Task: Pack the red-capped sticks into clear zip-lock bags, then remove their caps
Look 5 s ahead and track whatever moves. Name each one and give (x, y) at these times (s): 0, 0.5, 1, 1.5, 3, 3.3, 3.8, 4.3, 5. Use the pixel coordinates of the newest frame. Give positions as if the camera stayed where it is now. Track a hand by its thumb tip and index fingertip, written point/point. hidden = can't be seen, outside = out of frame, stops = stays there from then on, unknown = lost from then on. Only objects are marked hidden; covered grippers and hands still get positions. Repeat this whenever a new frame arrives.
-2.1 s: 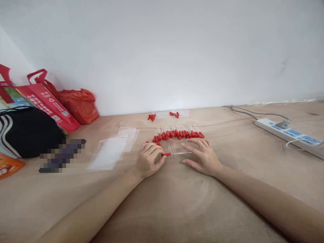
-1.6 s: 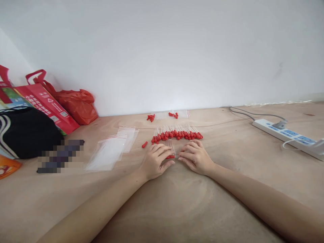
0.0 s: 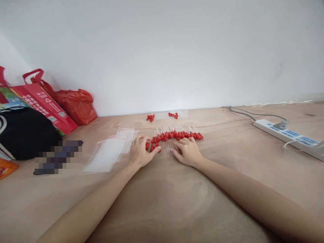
bunch of loose red caps: (154, 146) (154, 147) (156, 147) (143, 145) hidden hidden (144, 145) stops
red rubber cap: hidden hidden hidden hidden (155, 138) (153, 133) (171, 155) (172, 157) (161, 155)
clear glass tube: hidden hidden hidden hidden hidden (157, 128) (181, 155) (178, 158) (188, 149)
left hand: (158, 147)/(150, 142) (157, 148)/(156, 147) (158, 147)/(157, 146) (144, 146)/(146, 145) (162, 138)/(156, 139) (152, 135)/(150, 137) (167, 157)/(168, 155) (174, 160)/(175, 157) (162, 156)/(165, 157)
right hand: (173, 150)/(175, 148) (173, 148)/(175, 146) (172, 148)/(174, 146) (173, 149)/(175, 147) (189, 150)/(188, 151) (189, 150)/(187, 150) (181, 160)/(178, 152) (179, 159)/(178, 158) (188, 152)/(185, 151)

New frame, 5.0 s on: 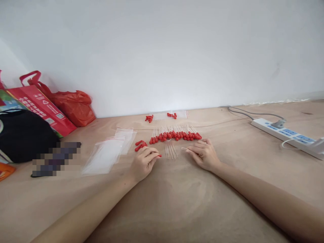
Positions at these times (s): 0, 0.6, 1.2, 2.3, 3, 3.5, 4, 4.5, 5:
red rubber cap: (159, 156) (136, 143) hidden hidden hidden hidden hidden hidden hidden
clear glass tube: (186, 149) (179, 147) hidden hidden hidden hidden hidden hidden hidden
red rubber cap: hidden hidden hidden (162, 144) (170, 158) (171, 160) (171, 161) (138, 140) (135, 143)
clear glass tube: hidden hidden hidden (173, 137) (180, 157) (176, 159) (176, 161) (182, 145) (176, 147)
left hand: (160, 156)/(163, 157) (138, 144)/(133, 142) (138, 142)/(136, 141) (159, 149)/(162, 148) (170, 165)/(173, 155) (170, 161)/(174, 159) (167, 161)/(172, 163) (136, 143)/(139, 136) (140, 144)/(137, 141)
right hand: (186, 152)/(184, 151) (185, 148)/(182, 149) (174, 151)/(173, 149) (187, 150)/(186, 134) (181, 159)/(178, 156) (181, 162)/(174, 160) (182, 162)/(176, 163) (187, 149)/(182, 145) (179, 147)/(177, 148)

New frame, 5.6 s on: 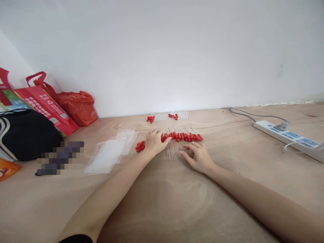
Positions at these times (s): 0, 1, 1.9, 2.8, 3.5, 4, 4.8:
red rubber cap: (163, 138) (170, 156) (172, 162) (155, 153) (133, 144) (137, 145) hidden
clear glass tube: hidden (179, 156) (177, 162) (180, 155) (182, 149) hidden hidden
left hand: (170, 139)/(164, 138) (166, 157)/(166, 156) (171, 163)/(174, 163) (154, 155)/(158, 150) (136, 142)/(134, 143) (143, 141)/(142, 140) (173, 130)/(170, 133)
right hand: (181, 153)/(182, 149) (180, 160)/(176, 152) (180, 162)/(177, 162) (185, 154)/(180, 150) (187, 148)/(183, 147) (175, 157)/(178, 148) (188, 146)/(188, 143)

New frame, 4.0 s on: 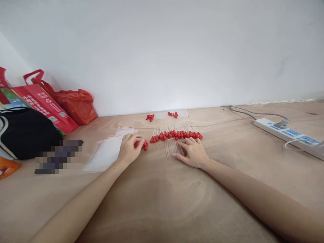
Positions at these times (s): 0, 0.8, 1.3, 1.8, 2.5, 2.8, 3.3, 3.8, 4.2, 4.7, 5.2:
red rubber cap: hidden (170, 128) (167, 158) (168, 158) (170, 161) (163, 157) (132, 138) (130, 143) hidden hidden hidden
clear glass tube: hidden (175, 123) (180, 157) (176, 158) (175, 160) (180, 155) (186, 142) (180, 148) hidden hidden hidden
left hand: (142, 140)/(141, 139) (172, 129)/(169, 132) (166, 159)/(162, 158) (171, 162)/(171, 153) (169, 161)/(174, 161) (163, 159)/(166, 159) (133, 140)/(131, 136) (136, 139)/(134, 140) (161, 142)/(159, 138) (170, 140)/(163, 137) (163, 132)/(161, 134)
right hand: (174, 155)/(177, 146) (187, 144)/(187, 142) (180, 160)/(175, 151) (177, 158)/(173, 157) (180, 160)/(176, 161) (185, 155)/(181, 155) (190, 147)/(186, 144) (181, 150)/(181, 146) (180, 165)/(180, 144) (181, 159)/(181, 142) (181, 156)/(181, 142)

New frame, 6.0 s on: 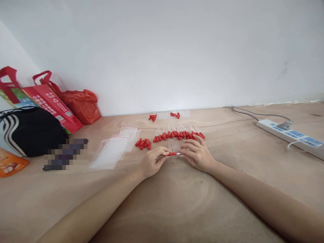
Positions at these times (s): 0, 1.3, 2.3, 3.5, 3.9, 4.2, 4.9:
red rubber cap: (172, 154) (170, 158) (136, 139) hidden hidden hidden hidden
clear glass tube: (180, 154) (179, 158) (187, 144) hidden hidden hidden hidden
red rubber cap: hidden hidden hidden (168, 153) (171, 154) (173, 155) (158, 151)
clear glass tube: hidden hidden hidden (181, 152) (179, 155) (178, 156) (190, 145)
left hand: (167, 156)/(167, 158) (168, 158)/(172, 159) (142, 138)/(139, 137) (168, 155)/(166, 154) (171, 157)/(171, 153) (173, 157)/(176, 154) (156, 151)/(160, 149)
right hand: (182, 155)/(179, 153) (185, 157)/(183, 157) (191, 145)/(187, 143) (183, 154)/(180, 141) (182, 156)/(179, 153) (181, 158)/(177, 153) (194, 146)/(191, 146)

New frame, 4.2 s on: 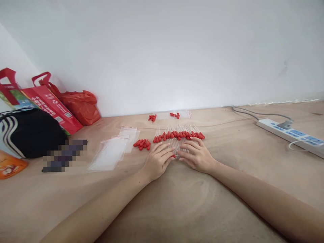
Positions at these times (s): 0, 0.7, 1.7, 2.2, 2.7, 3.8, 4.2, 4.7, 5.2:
red rubber cap: (173, 156) (157, 151) (129, 142) hidden hidden hidden hidden hidden hidden
clear glass tube: (178, 157) (190, 145) (186, 148) hidden hidden hidden hidden hidden hidden
red rubber cap: hidden hidden hidden hidden (152, 135) (173, 155) (174, 158) (174, 160) (159, 155)
clear glass tube: hidden hidden hidden hidden (156, 131) (180, 155) (180, 158) (180, 160) (187, 146)
left hand: (173, 157)/(176, 154) (156, 151)/(160, 150) (133, 139)/(133, 141) (153, 142)/(149, 142) (152, 136)/(150, 139) (174, 159)/(176, 151) (172, 159)/(175, 159) (170, 159)/(173, 162) (156, 155)/(160, 154)
right hand: (181, 158)/(177, 154) (194, 147)/(191, 146) (185, 151)/(187, 148) (192, 143)/(191, 146) (194, 140)/(193, 146) (182, 156)/(180, 155) (184, 158)/(181, 158) (184, 159)/(182, 159) (193, 148)/(191, 147)

